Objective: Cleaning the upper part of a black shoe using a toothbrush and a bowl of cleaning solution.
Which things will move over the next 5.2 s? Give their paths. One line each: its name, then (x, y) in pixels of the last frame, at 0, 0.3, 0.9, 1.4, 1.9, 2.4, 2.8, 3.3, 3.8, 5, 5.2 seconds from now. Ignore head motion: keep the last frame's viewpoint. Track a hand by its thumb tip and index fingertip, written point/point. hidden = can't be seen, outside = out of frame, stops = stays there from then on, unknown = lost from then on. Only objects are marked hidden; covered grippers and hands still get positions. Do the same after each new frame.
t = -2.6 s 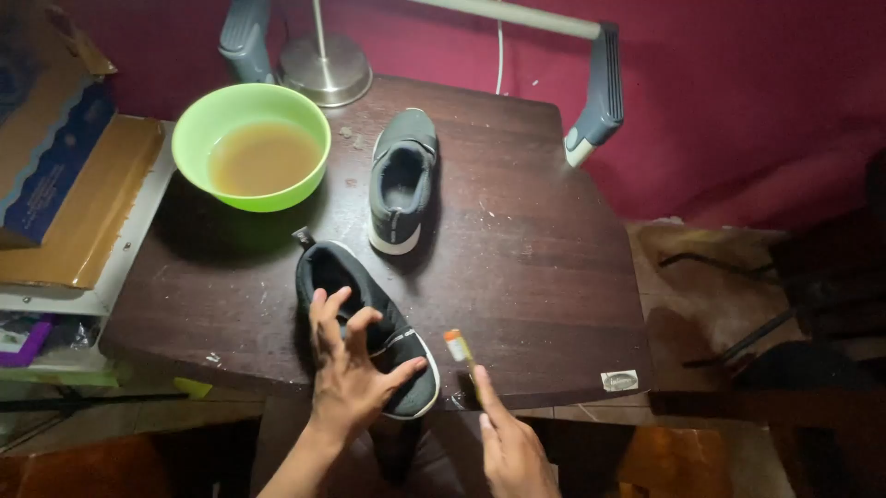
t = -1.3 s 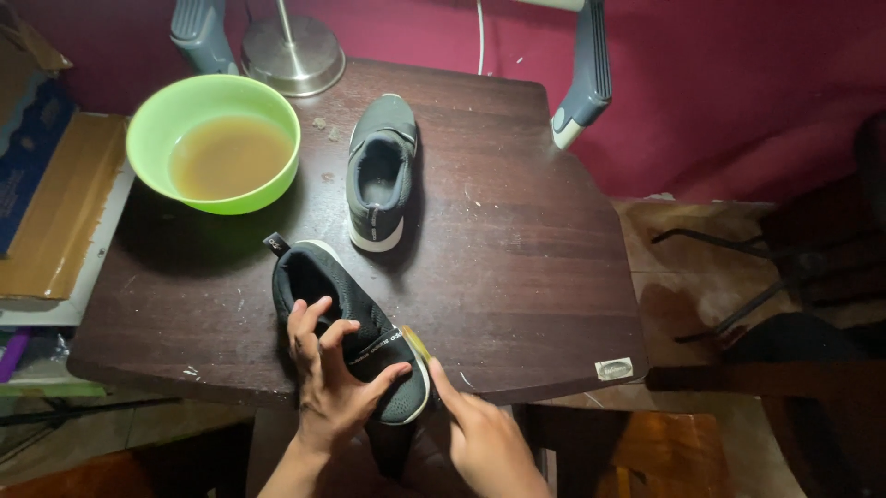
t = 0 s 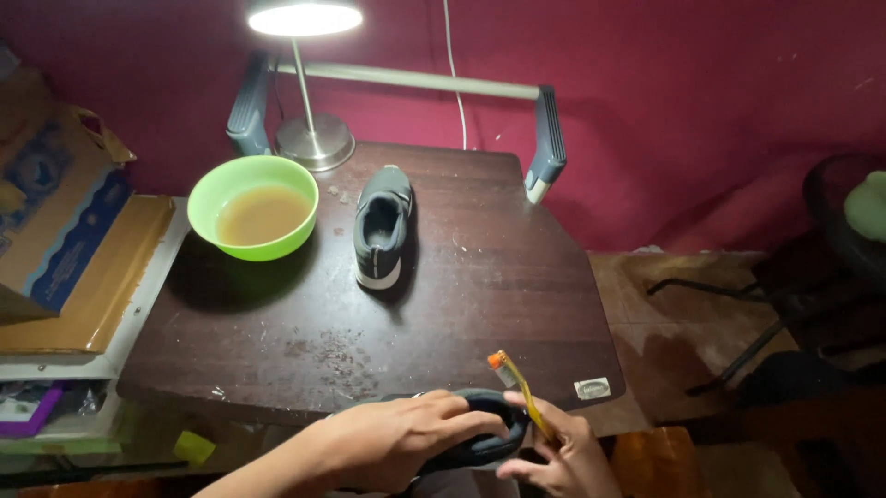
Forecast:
black slip-on shoe with white sole: (450, 432) (447, 460) (490, 277) (460, 252) stops
black slip-on shoe with white sole: (383, 225) (383, 225) (382, 217) (306, 317) (315, 377) (305, 378) (302, 378) (312, 376) (325, 370) (342, 376) (341, 387)
yellow toothbrush with orange tip: (526, 396) (540, 407) (570, 287) (561, 287) (475, 354) (395, 350) (412, 329) (423, 305) (424, 295) (332, 386) (331, 347)
left hand: (427, 458)/(497, 430) (417, 446)/(512, 431) (403, 270)/(383, 234) (257, 432)/(259, 427) (281, 449)/(289, 469) (271, 446)/(284, 482) (274, 471)/(283, 478) (276, 472)/(301, 487) (292, 446)/(315, 469) (342, 454)/(354, 456) (341, 445)/(352, 452)
right hand: (496, 473)/(505, 400) (566, 476)/(516, 422) (517, 316)/(540, 307) (509, 313)/(540, 299) (493, 401)/(486, 354) (441, 418)/(402, 354) (449, 397)/(418, 339) (454, 369)/(429, 321) (456, 354)/(431, 306) (397, 419)/(339, 384) (382, 394)/(341, 364)

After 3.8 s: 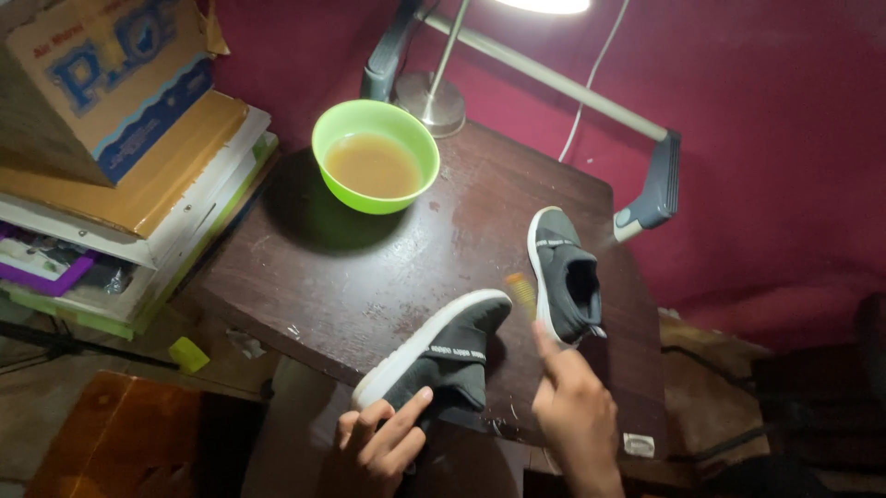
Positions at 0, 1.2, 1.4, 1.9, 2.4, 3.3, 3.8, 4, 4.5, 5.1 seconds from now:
black slip-on shoe with white sole: (442, 360) (444, 367) (443, 379) (448, 378) (444, 374) (409, 365) (405, 358) stops
yellow toothbrush with orange tip: (533, 310) (433, 374) (451, 337) (512, 314) (510, 312) (427, 173) (414, 165) (416, 168) (422, 166) (424, 171)
left hand: (392, 425)/(405, 453) (429, 446)/(431, 448) (430, 437)/(434, 446) (428, 439)/(429, 451) (414, 435)/(414, 452) (336, 343)/(357, 312) stops
right hand: (553, 380)/(535, 323) (496, 431)/(441, 375) (496, 403)/(457, 358) (555, 376)/(521, 321) (551, 402)/(518, 320) (458, 194)/(441, 186) (448, 175)/(441, 178) (450, 174)/(444, 175) stops

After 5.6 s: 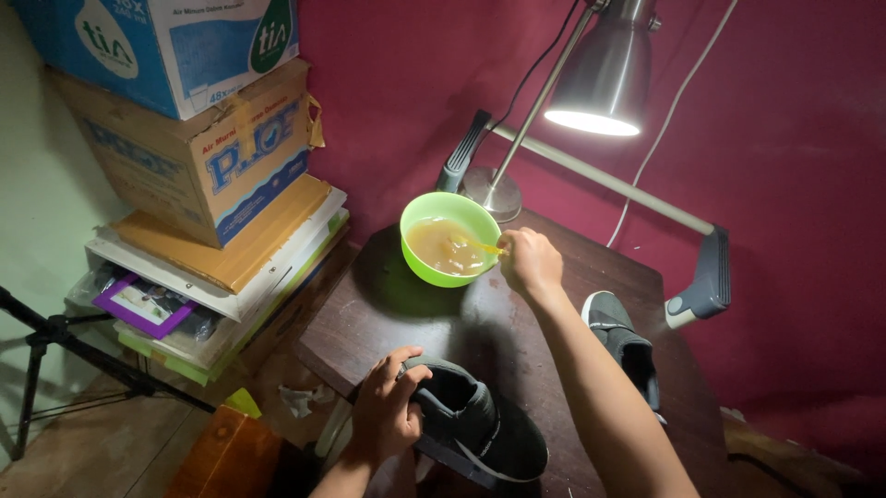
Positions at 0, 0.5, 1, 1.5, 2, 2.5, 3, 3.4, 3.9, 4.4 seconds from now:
black slip-on shoe with white sole: (471, 419) (469, 417) (470, 418) (471, 417) (472, 419) (489, 423) (491, 407) (476, 399) (478, 399) (480, 384)
yellow toothbrush with orange tip: (486, 248) (483, 256) (488, 254) (491, 247) (495, 256) (526, 299) (585, 428) (561, 451) (523, 450) (563, 465)
left hand: (406, 406)/(425, 376) (403, 401)/(423, 374) (405, 402)/(423, 375) (404, 404)/(423, 374) (402, 404)/(423, 374) (462, 458)/(480, 365) (490, 403)/(466, 352) (474, 370)/(435, 355) (470, 451)/(441, 394) (449, 452)/(448, 441)
right hand: (515, 254)/(499, 249) (495, 275)/(492, 260) (501, 276)/(494, 258) (510, 275)/(496, 250) (512, 291)/(497, 251) (531, 309)/(515, 290) (602, 475)/(580, 427) (572, 493)/(563, 445) (532, 488)/(529, 441) outside/(572, 463)

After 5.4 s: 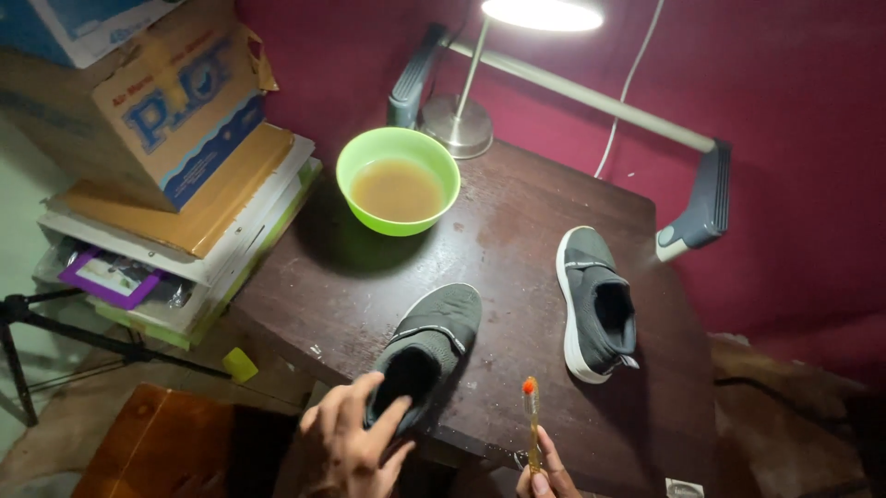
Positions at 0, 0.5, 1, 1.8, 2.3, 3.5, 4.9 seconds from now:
black slip-on shoe with white sole: (422, 353) (423, 375) (425, 392) (430, 388) (440, 381) (448, 384) (452, 369)
yellow toothbrush with orange tip: (533, 430) (546, 422) (488, 393) (432, 443) (442, 432) (482, 395) (466, 416)
left hand: (407, 446)/(408, 399) (370, 439)/(392, 423) (383, 461)/(400, 459) (387, 467)/(397, 463) (387, 436)/(396, 449) (393, 432)/(402, 450) (388, 430)/(403, 442)
right hand: (534, 481)/(542, 430) (547, 479)/(559, 423) (507, 484)/(504, 400) outside/(437, 456) outside/(450, 447) (498, 469)/(491, 395) (495, 476)/(474, 429)

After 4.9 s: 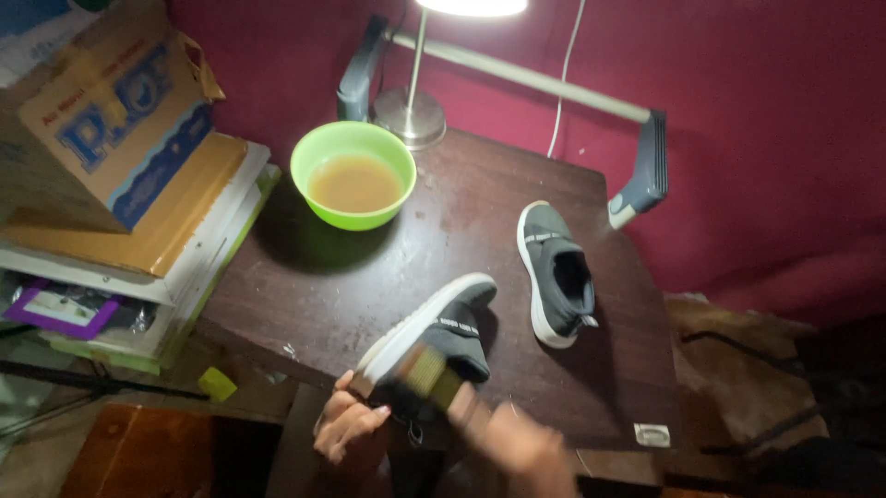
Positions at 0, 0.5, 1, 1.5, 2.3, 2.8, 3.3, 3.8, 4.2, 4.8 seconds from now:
yellow toothbrush with orange tip: (446, 389) (444, 385) (441, 393) (469, 368) (437, 415) (426, 414) (426, 413) (436, 409) (458, 376) (468, 353)
left hand: (372, 410)/(388, 422) (386, 401)/(385, 405) (384, 408)/(383, 413) (381, 398)/(381, 411) (385, 397)/(380, 407) (388, 404)/(373, 418) (387, 404)/(376, 423) (388, 396)/(384, 412) (386, 399)/(384, 412) (382, 411)/(385, 430)
right hand: (479, 441)/(453, 398) (473, 442)/(461, 392) (469, 455)/(449, 398) (490, 427)/(483, 368) (485, 451)/(462, 402) (471, 458)/(440, 419) (461, 471)/(439, 416) (485, 446)/(450, 416) (471, 438)/(466, 389) (515, 411)/(485, 363)

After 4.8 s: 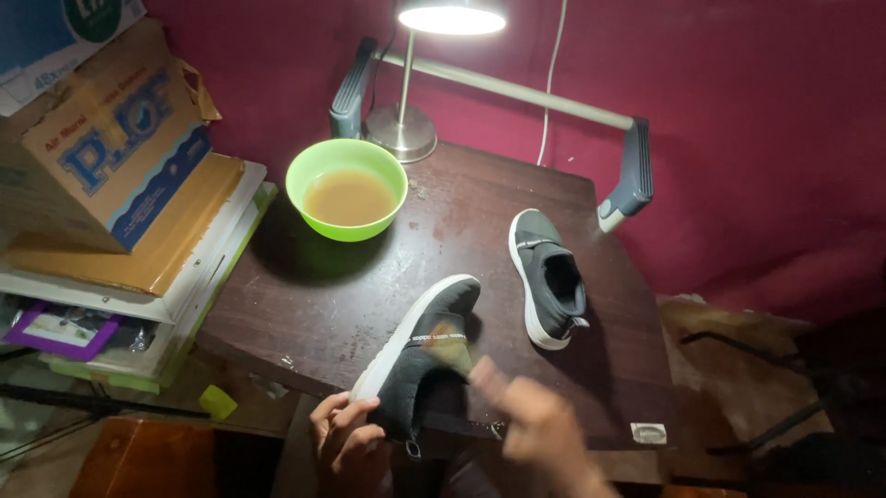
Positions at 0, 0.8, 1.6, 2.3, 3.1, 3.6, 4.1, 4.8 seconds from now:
yellow toothbrush with orange tip: (462, 360) (380, 198) (395, 190) (393, 183) (387, 179) (381, 198) (509, 324) (448, 389)
left hand: (380, 420)/(383, 439) (384, 402)/(406, 388) (406, 430)/(397, 384) (400, 418)/(395, 384) (408, 426)/(403, 386) (409, 425)/(414, 393) (404, 409)/(422, 394) (411, 403)/(418, 389)
right hand: (510, 415)/(479, 368) (398, 201)/(395, 204) (414, 217)/(405, 195) (423, 222)/(402, 184) (411, 219)/(394, 182) (421, 237)/(389, 198) (519, 373)/(517, 325) (485, 470)/(458, 399)

